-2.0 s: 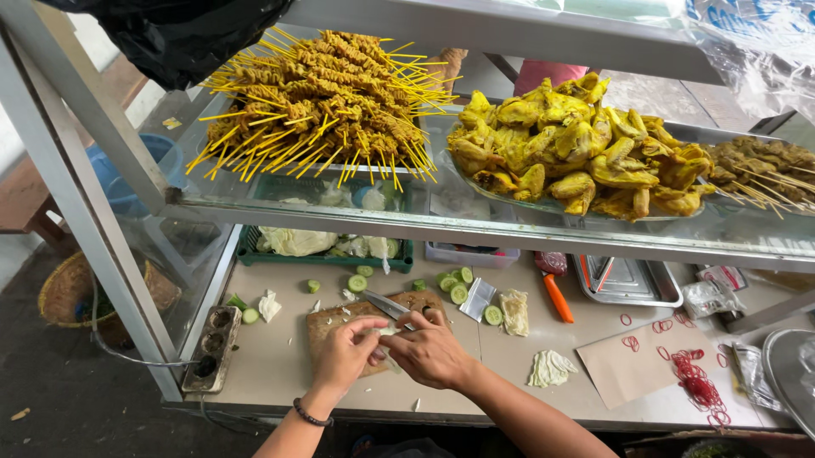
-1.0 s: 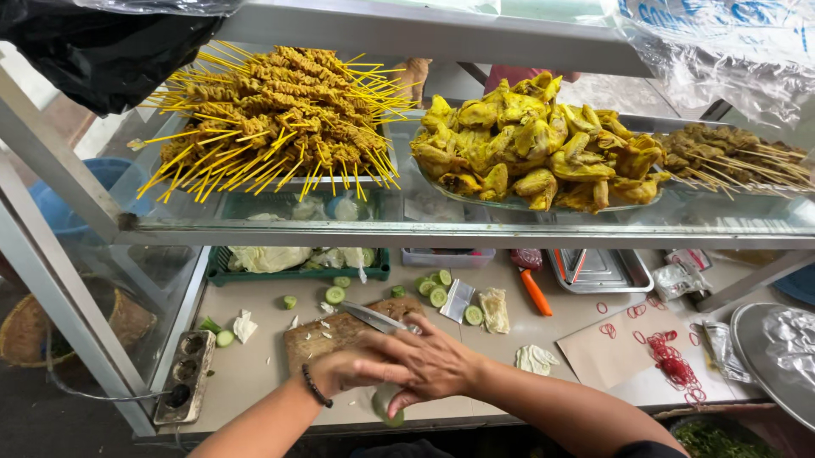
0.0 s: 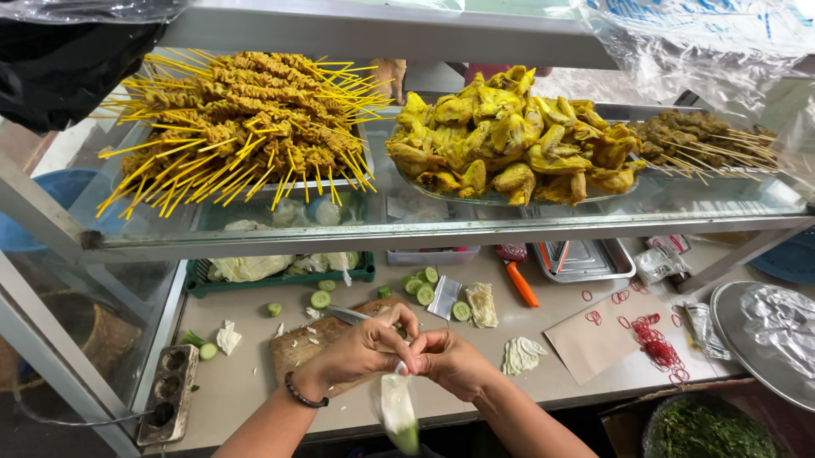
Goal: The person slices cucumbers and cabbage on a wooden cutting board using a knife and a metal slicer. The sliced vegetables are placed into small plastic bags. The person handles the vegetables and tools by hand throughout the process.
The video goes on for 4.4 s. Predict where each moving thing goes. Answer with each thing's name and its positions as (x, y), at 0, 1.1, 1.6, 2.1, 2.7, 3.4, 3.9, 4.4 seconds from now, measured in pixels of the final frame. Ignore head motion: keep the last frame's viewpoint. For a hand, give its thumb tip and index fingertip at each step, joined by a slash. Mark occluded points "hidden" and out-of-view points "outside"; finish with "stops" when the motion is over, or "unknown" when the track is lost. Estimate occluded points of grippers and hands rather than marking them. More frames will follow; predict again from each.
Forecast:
white-handled kitchen knife: (353, 317) (353, 317) (353, 317) (373, 325) (374, 320) (393, 329) (417, 336) (391, 355)
small clear bag of vegetables: (399, 407) (420, 371) (407, 383) (353, 270) hidden hidden hidden hidden
large head of cabbage: (250, 265) (250, 265) (250, 265) (250, 265) (250, 265) (251, 250) (283, 289) (345, 377)
left hand: (408, 375)/(411, 368) (414, 365)/(417, 367) (408, 362)/(416, 359) (326, 259)/(330, 259) (218, 219)/(202, 216) (243, 237)/(234, 233) (262, 297)/(245, 296) (350, 383)/(298, 398)
right hand: (414, 358)/(410, 355) (419, 361)/(427, 359) (415, 370)/(416, 363) (395, 350)/(404, 335) (401, 349)/(399, 335) (417, 354)/(420, 354) (430, 363)/(427, 368) (410, 394)/(420, 389)

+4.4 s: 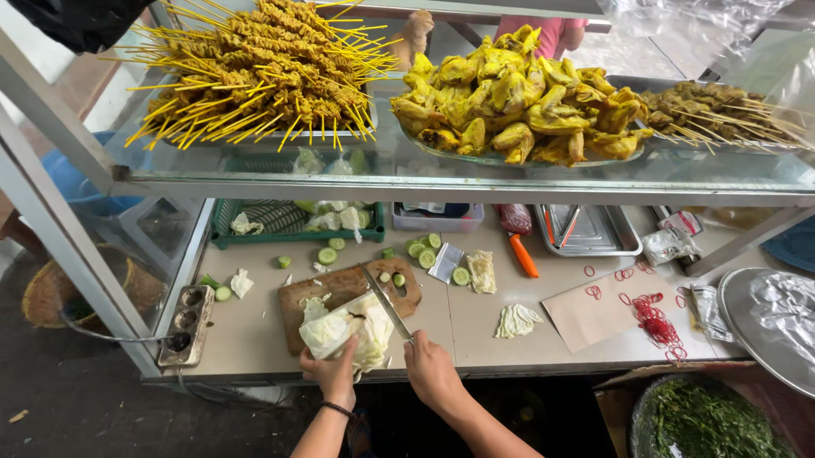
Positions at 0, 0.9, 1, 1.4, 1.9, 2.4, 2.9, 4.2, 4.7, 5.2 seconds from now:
white-handled kitchen knife: (390, 308) (376, 325) (367, 321) (362, 307) (358, 291) (354, 291) (363, 308) (462, 307) (454, 297) (454, 297)
large head of cabbage: (349, 331) (348, 332) (346, 331) (347, 324) (340, 307) (333, 301) (330, 305) (264, 209) stops
cabbage wedge: hidden hidden hidden hidden hidden (366, 285) (366, 285) (395, 289) (394, 298) (387, 294)
left hand: (354, 337)/(307, 348) (349, 328)/(308, 325) (347, 327)/(303, 324) (353, 328)/(304, 319) (344, 309)/(300, 302) (331, 301)/(289, 296) (333, 298)/(303, 293) (397, 290)/(376, 258) (394, 306)/(388, 278) (381, 300)/(386, 265)
right hand: (407, 345)/(417, 341) (388, 355)/(392, 351) (388, 356)/(392, 348) (384, 343)/(389, 336) (379, 327)/(390, 325) (378, 340)/(388, 335) (379, 355)/(392, 341) (479, 347)/(492, 346) (416, 282)/(404, 283) (405, 280)/(405, 282)

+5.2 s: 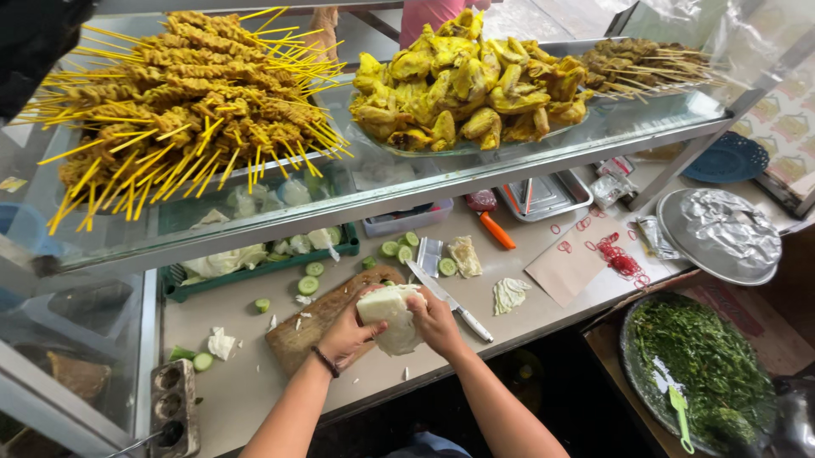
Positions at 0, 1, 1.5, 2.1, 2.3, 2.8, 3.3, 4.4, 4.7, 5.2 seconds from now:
white-handled kitchen knife: (450, 302) (450, 302) (450, 302) (450, 302) (450, 302) (450, 302) (450, 302) (463, 306) (476, 307) (383, 328)
cabbage wedge: (392, 316) (380, 304) (399, 289) (395, 295) (398, 299) (380, 307) (378, 323) (348, 321) stops
left hand: (388, 324)/(381, 285) (368, 282)/(376, 286) (406, 303)/(392, 276) (395, 288)/(389, 280) (391, 301)/(385, 283) (369, 310)/(371, 290) (362, 314)/(367, 283) (355, 334)/(330, 312) (348, 340)/(340, 316) (351, 340)/(343, 318)
right hand: (408, 297)/(405, 298) (390, 300)/(393, 274) (419, 277)/(404, 286) (410, 291)/(408, 279) (409, 278)/(412, 284) (414, 251)/(419, 264) (390, 323)/(369, 294) (470, 332)/(479, 319) (491, 325)/(500, 319) (398, 350)/(408, 341)

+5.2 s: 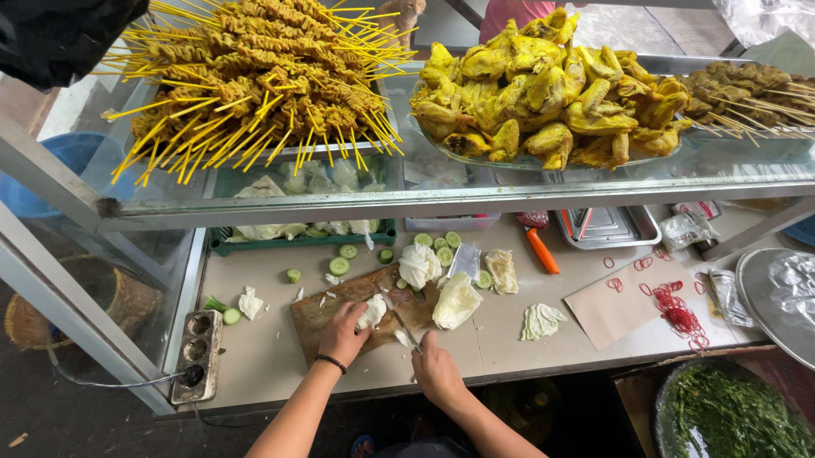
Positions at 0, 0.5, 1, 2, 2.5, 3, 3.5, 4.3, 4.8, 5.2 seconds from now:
white-handled kitchen knife: (402, 326) (389, 332) (367, 308) (359, 312) (358, 321) (357, 320) (481, 317) (517, 322) (512, 324) (507, 327)
small clear bag of vegetables: hidden hidden hidden hidden hidden hidden (459, 264) (473, 259) (463, 288) (387, 304)
left hand: (369, 329)/(365, 306) (368, 329)/(362, 304) (365, 330)/(361, 305) (363, 335)/(355, 311) (361, 330)/(351, 318) (359, 331)/(352, 316) (370, 319)/(354, 292) (476, 258)/(469, 254) (432, 303)/(422, 283) (364, 317)/(341, 307)
right hand: (413, 350)/(426, 343) (406, 360)/(411, 357) (388, 342)/(394, 340) (380, 345)/(386, 342) (392, 357)/(398, 354) (381, 349)/(385, 348) (492, 359)/(500, 356) (524, 353)/(537, 352) (478, 295)/(472, 284) (435, 270)/(447, 262)

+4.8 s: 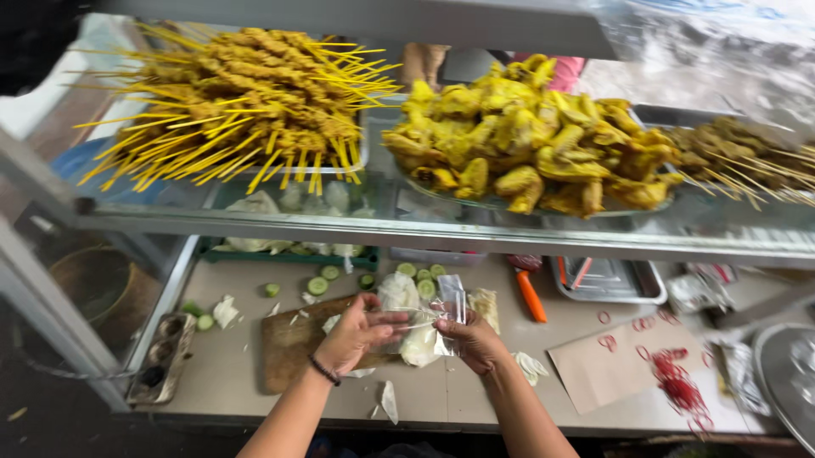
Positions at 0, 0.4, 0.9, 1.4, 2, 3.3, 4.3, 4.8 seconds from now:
small clear bag of vegetables: (424, 314) (346, 322) (290, 373) (283, 352) (299, 346) (268, 342) (303, 318) (341, 327)
small cabbage chunk: hidden hidden hidden hidden (323, 317) (264, 344) hidden hidden
round cucumber slice: (317, 285) (317, 285) (317, 285) (317, 285) (317, 285) (311, 286) (310, 320) hidden
left hand: (388, 326)/(382, 305) (321, 334)/(301, 321) (294, 401)/(284, 381) (270, 359)/(283, 352) (300, 341)/(304, 320) (269, 357)/(273, 332) (303, 317)/(317, 307) (337, 319)/(335, 313)
right hand: (441, 322)/(440, 311) (401, 293)/(415, 286) (310, 353)/(315, 340) (330, 343)/(315, 320) (320, 328)/(324, 306) (311, 299)/(303, 275) (304, 338)/(324, 329) (337, 341)/(336, 304)

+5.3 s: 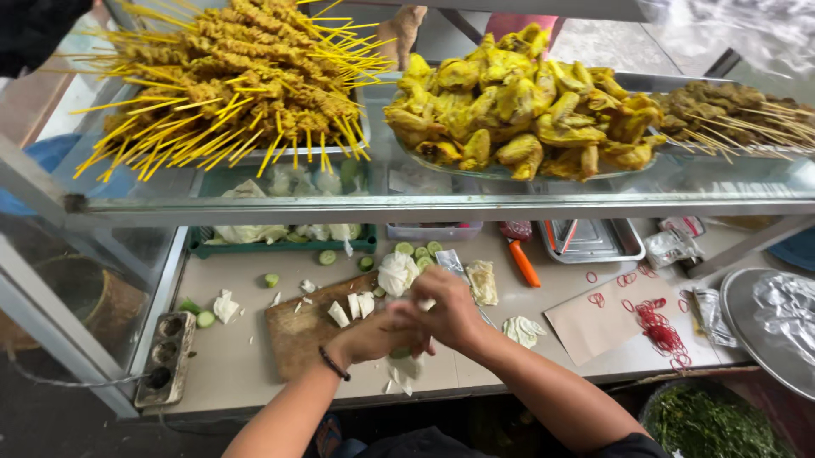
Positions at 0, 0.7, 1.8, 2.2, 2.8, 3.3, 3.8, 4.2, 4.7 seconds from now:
small clear bag of vegetables: (405, 359) (465, 329) (458, 338) (437, 358) (391, 285) hidden hidden hidden hidden
empty clear plastic bag: (451, 265) (451, 265) (451, 265) (451, 265) (451, 265) (451, 265) (464, 279) (457, 277) (417, 272)
left hand: (423, 341)/(429, 348) (460, 327)/(460, 326) (451, 335)/(457, 329) (435, 356)/(439, 356) (406, 289)/(380, 264) (462, 285)/(461, 288) (461, 260)/(460, 262) (450, 286)/(437, 293) (420, 292)/(422, 290)
right hand: (395, 307)/(417, 300) (492, 325)/(476, 335) (461, 337)/(467, 333) (445, 367)/(445, 358) (477, 334)/(482, 331) (495, 343)/(496, 340) (526, 335)/(531, 327) (465, 302)/(468, 277) (503, 282)/(455, 264)

